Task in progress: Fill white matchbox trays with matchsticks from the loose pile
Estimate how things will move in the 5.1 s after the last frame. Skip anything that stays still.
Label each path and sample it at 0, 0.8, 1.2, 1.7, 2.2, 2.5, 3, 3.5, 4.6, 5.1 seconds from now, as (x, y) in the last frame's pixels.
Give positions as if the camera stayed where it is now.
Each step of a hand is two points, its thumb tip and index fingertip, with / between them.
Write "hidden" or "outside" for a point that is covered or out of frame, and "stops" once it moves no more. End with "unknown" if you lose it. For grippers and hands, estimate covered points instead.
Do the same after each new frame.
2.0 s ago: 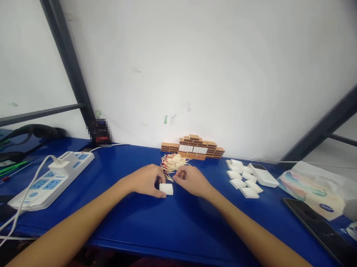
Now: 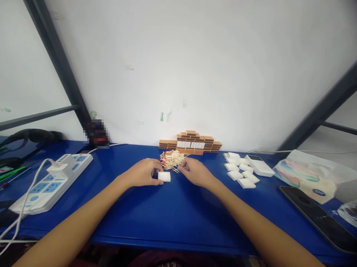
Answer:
red-tipped matchstick: hidden (172, 169) (166, 178) (167, 180) hidden hidden hidden hidden hidden hidden
red-tipped matchstick: hidden hidden hidden hidden (175, 170) (166, 176) hidden hidden hidden hidden
small bunch of matchsticks: hidden hidden hidden hidden hidden hidden hidden hidden (173, 165) (168, 175)
right hand: (180, 167)/(183, 168) (176, 168)/(178, 171) (171, 179)/(171, 179) (171, 177)/(172, 177) (178, 169)/(181, 171) (172, 173)/(172, 174) (174, 165)/(176, 166) (171, 165)/(172, 164) (178, 164)/(179, 167) (170, 175)/(169, 173)

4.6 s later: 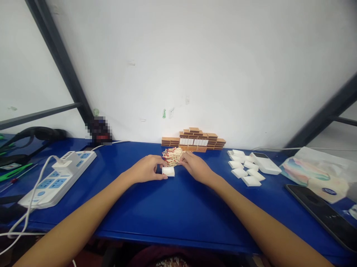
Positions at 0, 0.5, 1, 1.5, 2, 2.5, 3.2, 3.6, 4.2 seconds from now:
white matchbox tray: (168, 171) (171, 174) (172, 177) stops
small bunch of matchsticks: (175, 162) (171, 172) hidden hidden hidden hidden hidden hidden hidden
small bunch of matchsticks: hidden hidden hidden hidden (179, 164) (181, 164) (171, 175) hidden hidden
red-tipped matchstick: hidden hidden hidden hidden hidden hidden hidden (183, 162) (170, 175)
right hand: (180, 161)/(181, 164) (173, 172)/(171, 170) (183, 164)/(184, 163) (184, 163)/(185, 162) (182, 164)/(184, 165) (183, 163)/(186, 165) (176, 169)/(176, 171) (187, 162)/(189, 164) (174, 175)/(175, 176)

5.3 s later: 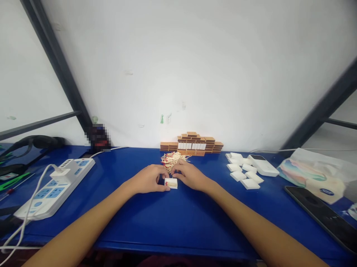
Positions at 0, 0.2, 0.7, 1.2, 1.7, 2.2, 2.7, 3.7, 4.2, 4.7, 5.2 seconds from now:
small bunch of matchsticks: hidden hidden hidden hidden hidden (173, 172) (174, 173) (171, 175) (169, 180) stops
right hand: (174, 174)/(172, 175) (175, 176)/(175, 175) (175, 171)/(176, 172) (174, 172)/(174, 173) (173, 172)/(171, 171) (176, 172)/(179, 172) (179, 173)/(181, 174) (177, 175)/(178, 177) (173, 180)/(174, 178) (175, 180)/(177, 181) (176, 181)/(178, 183)

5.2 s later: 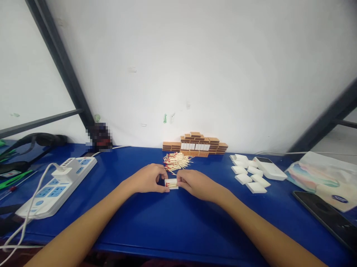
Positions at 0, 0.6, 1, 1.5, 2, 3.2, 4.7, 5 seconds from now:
small bunch of matchsticks: hidden hidden hidden hidden hidden (175, 166) (173, 178) hidden
right hand: (179, 183)/(181, 185) (177, 182)/(178, 184) (178, 173)/(179, 177) (181, 173)/(182, 175) (177, 173)/(178, 175) (180, 166)/(179, 167) (176, 179)/(177, 179) (181, 174)/(182, 176)

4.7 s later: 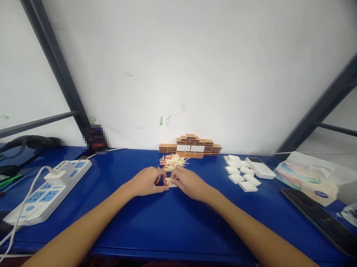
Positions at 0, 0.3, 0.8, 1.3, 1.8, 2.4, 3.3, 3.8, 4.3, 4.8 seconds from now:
right hand: (172, 180)/(173, 181) (177, 176)/(178, 178) (174, 180)/(176, 181) (176, 180)/(176, 182) (176, 176)/(175, 177) (175, 176)/(180, 182) (173, 182)/(173, 184) (171, 183)/(175, 186) (186, 167)/(186, 168) (191, 162)/(190, 162)

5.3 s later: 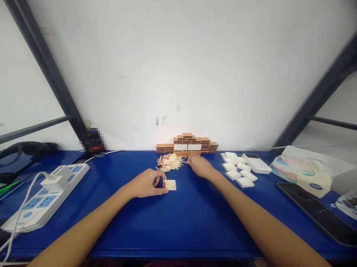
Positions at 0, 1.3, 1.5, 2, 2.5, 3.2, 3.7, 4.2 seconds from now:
right hand: (189, 161)/(189, 163) (189, 160)/(192, 162) (191, 161)/(194, 162) (191, 161)/(193, 163) (182, 166)/(184, 168) (184, 160)/(187, 162) (188, 158)/(188, 161) (183, 155)/(184, 158)

